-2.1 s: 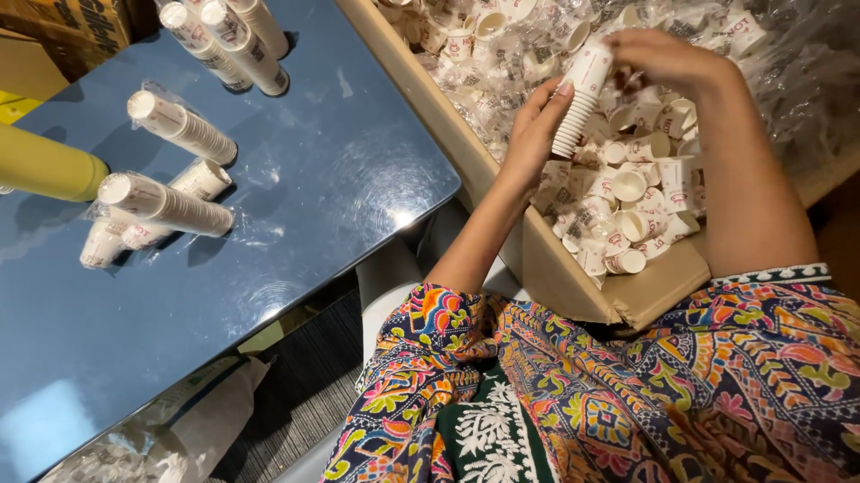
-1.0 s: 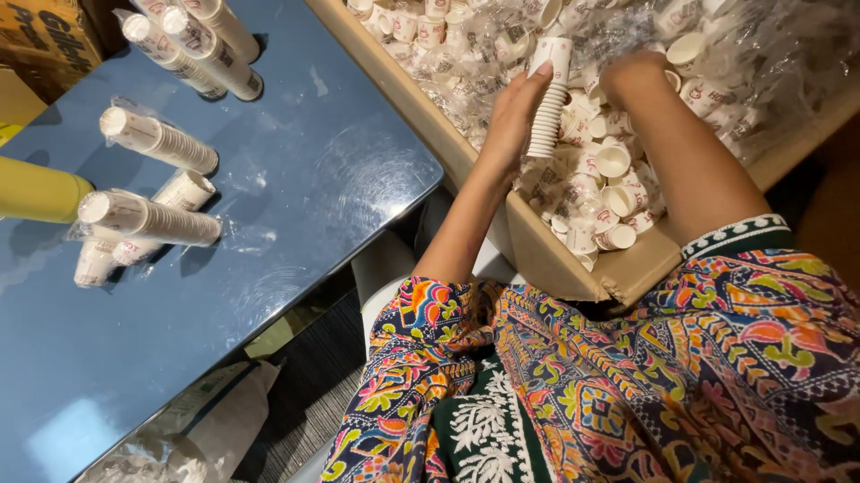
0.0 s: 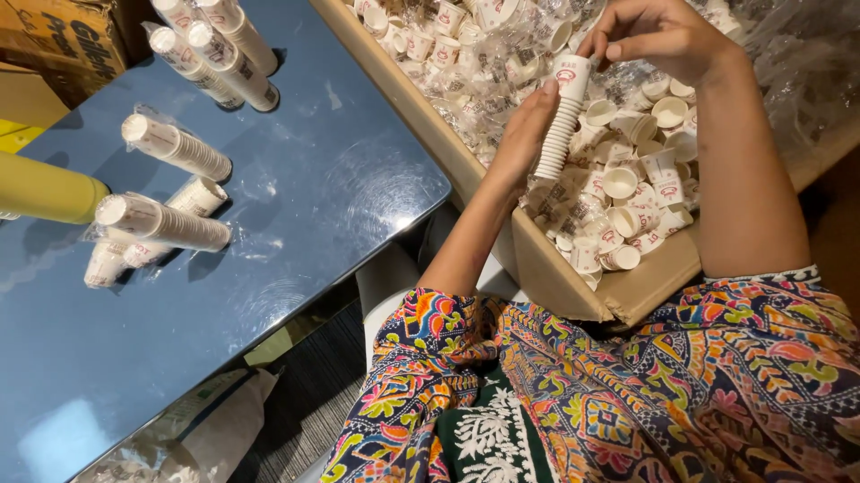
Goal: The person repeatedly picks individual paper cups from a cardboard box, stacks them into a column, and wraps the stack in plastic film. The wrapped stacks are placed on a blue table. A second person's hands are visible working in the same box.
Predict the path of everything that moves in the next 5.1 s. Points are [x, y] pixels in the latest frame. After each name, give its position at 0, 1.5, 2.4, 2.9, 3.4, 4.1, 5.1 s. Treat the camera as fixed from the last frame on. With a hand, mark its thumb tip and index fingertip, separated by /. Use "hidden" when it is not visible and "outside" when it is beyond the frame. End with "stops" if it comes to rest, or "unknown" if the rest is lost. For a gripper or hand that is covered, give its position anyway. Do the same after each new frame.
stack of paper cups: [560, 121] [587, 139] [587, 115] [560, 122] [562, 125] stops
white printed paper cup: hidden hidden [643, 88] [606, 89] [594, 94] [600, 105] [593, 102]
left hand: [549, 83]/[570, 95] [604, 111]/[592, 99] [617, 98]/[596, 112] [581, 103]/[564, 108] [582, 103]/[569, 88] [590, 114]/[572, 109] [585, 111]/[564, 100]
right hand: [611, 52]/[606, 54] [648, 101]/[648, 95] [632, 114]/[645, 78] [619, 103]/[592, 75] [614, 84]/[592, 43] [625, 114]/[613, 98] [622, 123]/[592, 127]

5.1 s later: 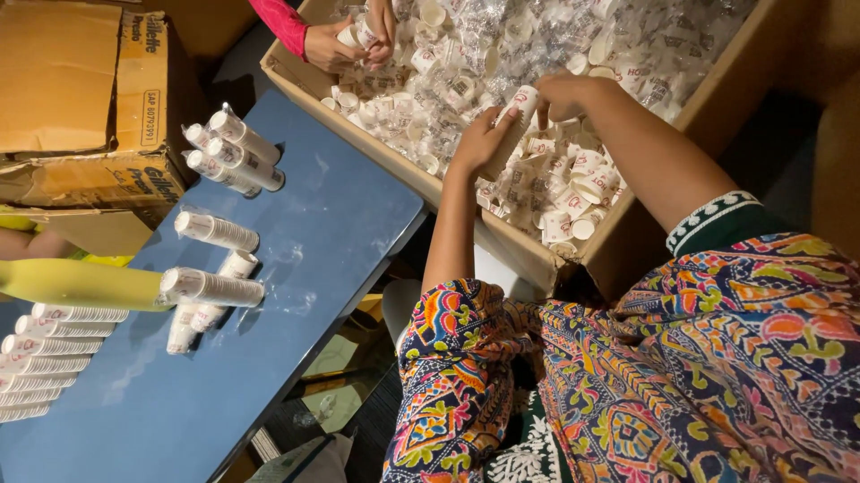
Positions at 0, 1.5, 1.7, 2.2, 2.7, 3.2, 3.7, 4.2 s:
stack of paper cups: [509, 131] [511, 122] [521, 116] [516, 112] [495, 97] [371, 211] stops
white printed paper cup: hidden [537, 30] [539, 45] [514, 73] [474, 52] hidden hidden hidden
clear plastic sleeve: hidden hidden hidden hidden hidden [498, 55] [428, 103] [404, 128]
left hand: [514, 110]/[503, 109] [502, 106]/[493, 101] [512, 105]/[507, 98] [515, 98]/[507, 88] [486, 91]/[479, 74] [380, 217]/[339, 213] [385, 235]/[337, 242] [400, 194]/[410, 189]
right hand: [562, 111]/[540, 123] [533, 43]/[534, 43] [543, 53]/[538, 53] [522, 90]/[524, 56] [631, 28]/outside outside/[518, 0] [455, 57]/[451, 45] [465, 53]/[412, 37]

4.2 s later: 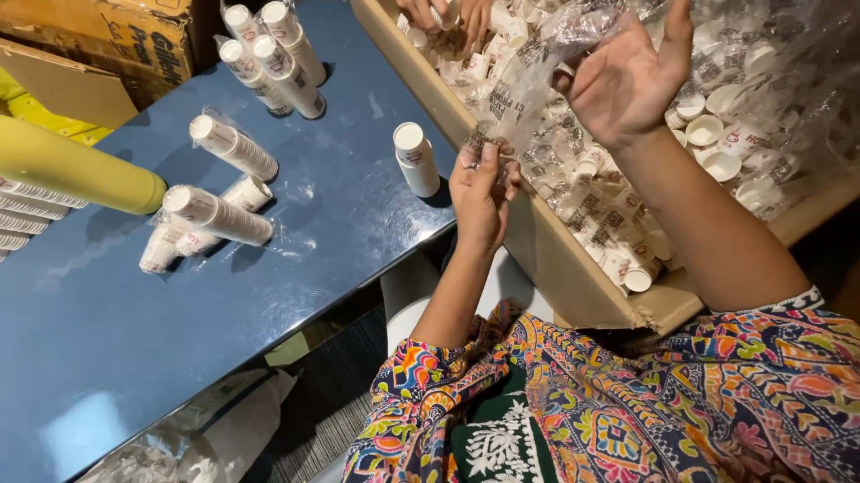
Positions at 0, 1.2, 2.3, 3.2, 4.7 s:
clear plastic sleeve: [535, 78] [415, 111] [421, 109] [404, 151] [391, 155]
left hand: [487, 150]/[494, 146] [361, 142]/[375, 146] [382, 154]/[392, 151] [398, 180]/[397, 186] [434, 204]/[382, 131]
right hand: [682, 16]/outside [419, 110]/[413, 92] [421, 131]/[422, 134] [432, 165]/[429, 166] [401, 132]/[401, 125]

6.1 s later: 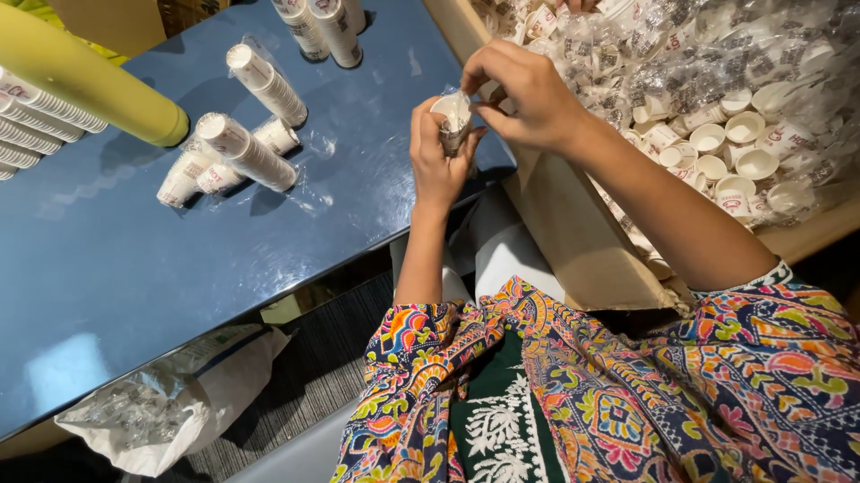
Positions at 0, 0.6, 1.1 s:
clear plastic sleeve: [454, 123] [459, 138] [450, 144]
left hand: [482, 129]/[447, 112] [472, 145]/[456, 133] [448, 139]/[445, 138]
right hand: [479, 106]/[470, 84] [485, 145]/[473, 139] [469, 150]/[460, 143]

